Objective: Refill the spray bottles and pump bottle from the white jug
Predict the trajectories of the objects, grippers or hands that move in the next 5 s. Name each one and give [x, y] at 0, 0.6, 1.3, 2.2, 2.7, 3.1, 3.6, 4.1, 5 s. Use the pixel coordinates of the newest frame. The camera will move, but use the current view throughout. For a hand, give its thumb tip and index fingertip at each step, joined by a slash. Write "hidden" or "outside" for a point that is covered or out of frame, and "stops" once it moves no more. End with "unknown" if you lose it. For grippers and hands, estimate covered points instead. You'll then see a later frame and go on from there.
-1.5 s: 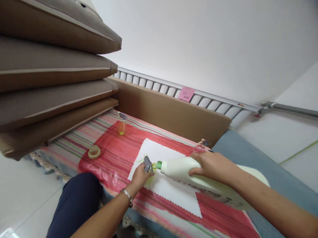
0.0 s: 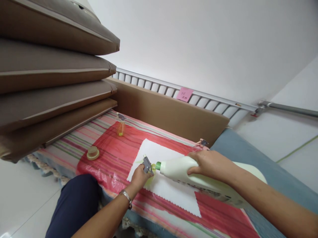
white jug with green spout: [205, 178] [205, 178] [205, 178] [203, 183] [189, 166] [186, 167] stops
grey trigger spray head with tube: [148, 165] [147, 165] [148, 165] [146, 164] [144, 164] [143, 164] [141, 145] [162, 136] [151, 158]
left hand: [152, 174]/[150, 168] [152, 174]/[150, 169] [152, 174]/[150, 169] [151, 173]/[149, 168] [151, 173]/[149, 163] [152, 171]/[147, 161] [152, 153]/[148, 145] [174, 142]/[169, 134] [160, 164]/[156, 164]
right hand: [189, 170]/[192, 163] [189, 171]/[193, 164] [189, 171]/[193, 164] [189, 172]/[192, 166] [198, 164]/[200, 169] [191, 171]/[193, 173] [201, 178]/[204, 174] [205, 202]/[202, 195] unknown

